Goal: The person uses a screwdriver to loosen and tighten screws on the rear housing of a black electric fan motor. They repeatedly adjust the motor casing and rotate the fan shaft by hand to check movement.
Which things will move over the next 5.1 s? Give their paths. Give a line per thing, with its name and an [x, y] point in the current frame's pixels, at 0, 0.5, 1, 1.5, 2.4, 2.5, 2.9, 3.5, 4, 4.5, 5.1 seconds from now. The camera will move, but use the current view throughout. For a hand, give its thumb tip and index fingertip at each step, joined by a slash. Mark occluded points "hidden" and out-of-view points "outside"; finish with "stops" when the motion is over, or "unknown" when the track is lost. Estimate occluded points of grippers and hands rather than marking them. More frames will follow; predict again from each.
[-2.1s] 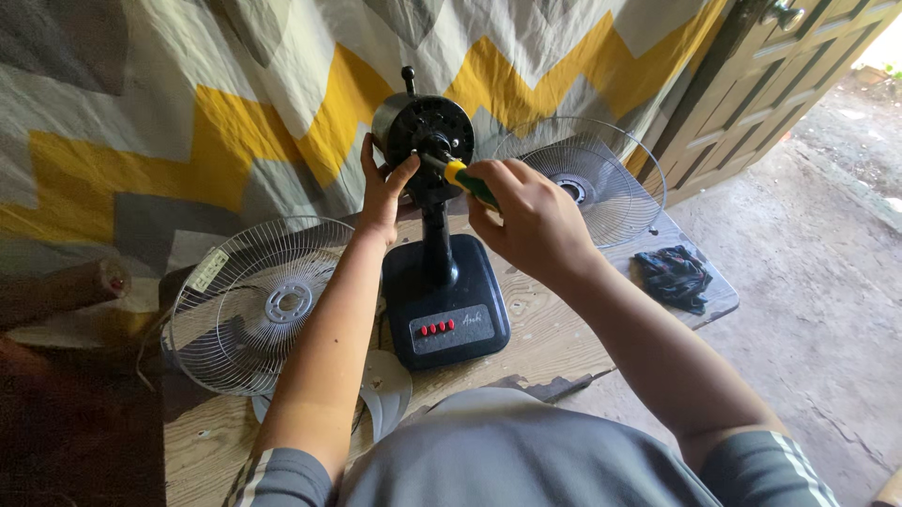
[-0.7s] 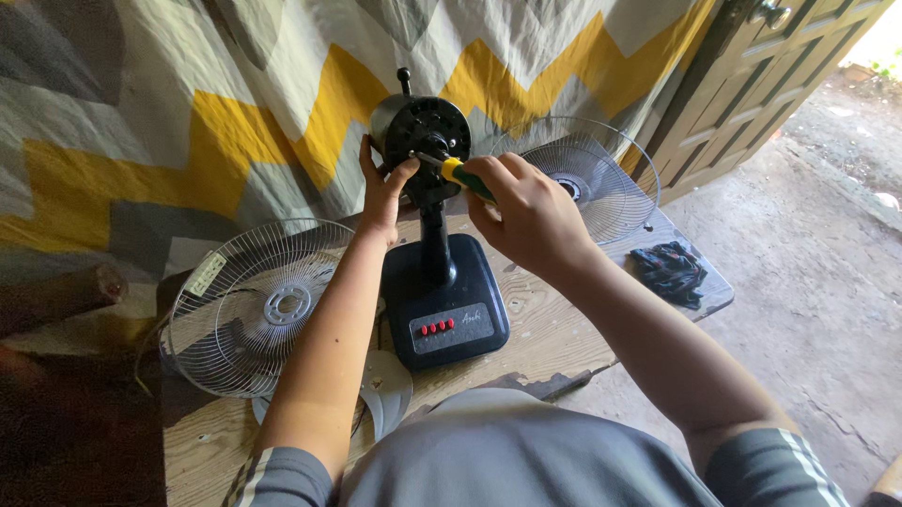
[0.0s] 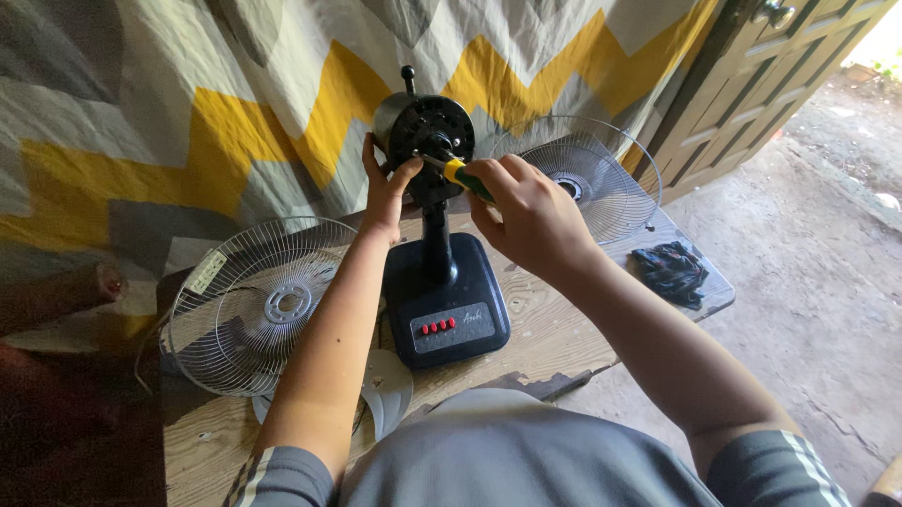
yellow and green screwdriver: [461, 175] [446, 170] [445, 172] [450, 172] [452, 174] [455, 175] [447, 171] [444, 174] [441, 175] [442, 176] [433, 174]
left hand: [414, 165]/[367, 139] [412, 163]/[365, 138] [412, 162]/[367, 136] [415, 162]/[367, 136] [422, 165]/[369, 136] [427, 171]/[369, 136] [433, 184]/[370, 143] [431, 187]/[367, 149] stops
right hand: [469, 197]/[471, 174] [466, 196]/[453, 169] [458, 198]/[444, 173] [460, 196]/[453, 173] [455, 193]/[473, 172] [458, 193]/[480, 160] [455, 187]/[477, 163] [444, 188]/[469, 149] [448, 198]/[470, 164] [443, 190]/[482, 170] [440, 199]/[455, 170]

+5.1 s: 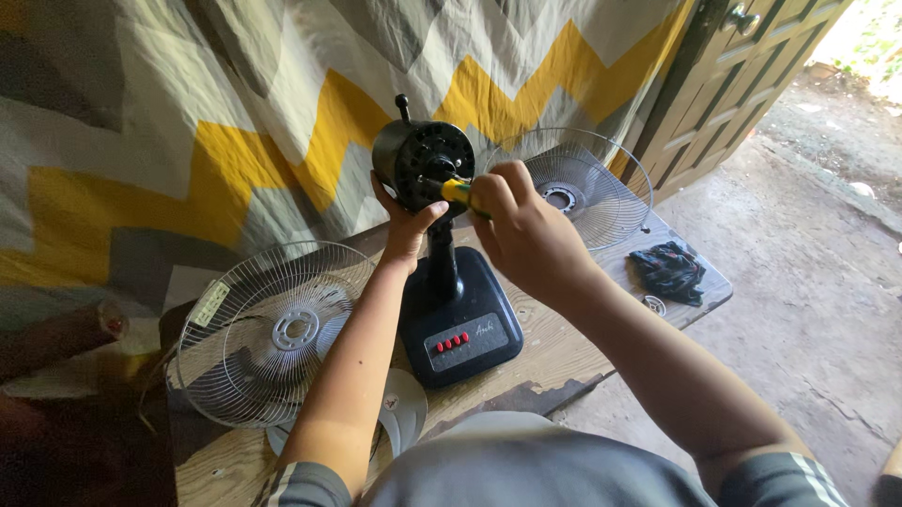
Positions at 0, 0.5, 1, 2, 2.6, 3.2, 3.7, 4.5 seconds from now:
right hand: [467, 215]/[481, 187] [471, 229]/[477, 190] [465, 222]/[478, 180] [472, 218]/[487, 184] [466, 212]/[469, 167] [460, 210]/[474, 174] [462, 219]/[472, 191] [454, 224]/[479, 207]

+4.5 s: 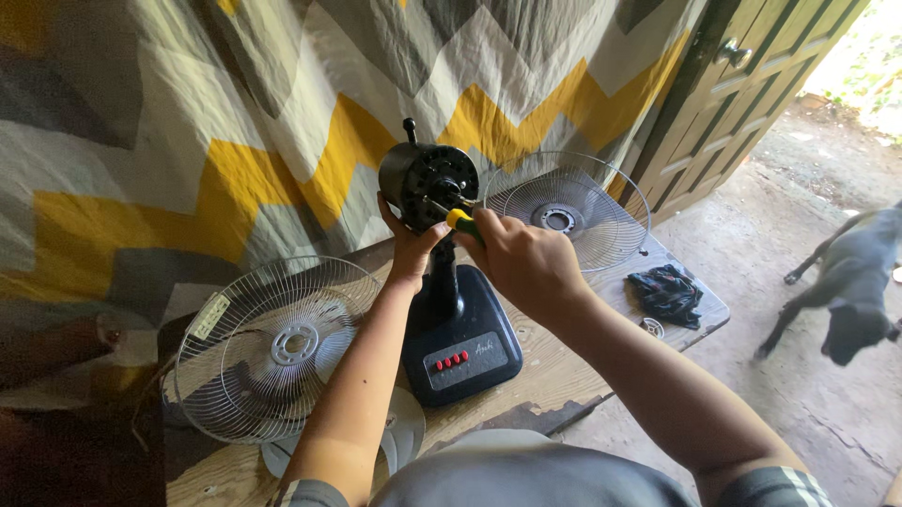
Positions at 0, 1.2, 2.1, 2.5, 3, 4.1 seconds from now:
right hand: [462, 243]/[486, 226] [468, 248]/[479, 207] [462, 241]/[484, 223] [455, 233]/[479, 220] [477, 232]/[466, 200] [443, 255]/[449, 228]

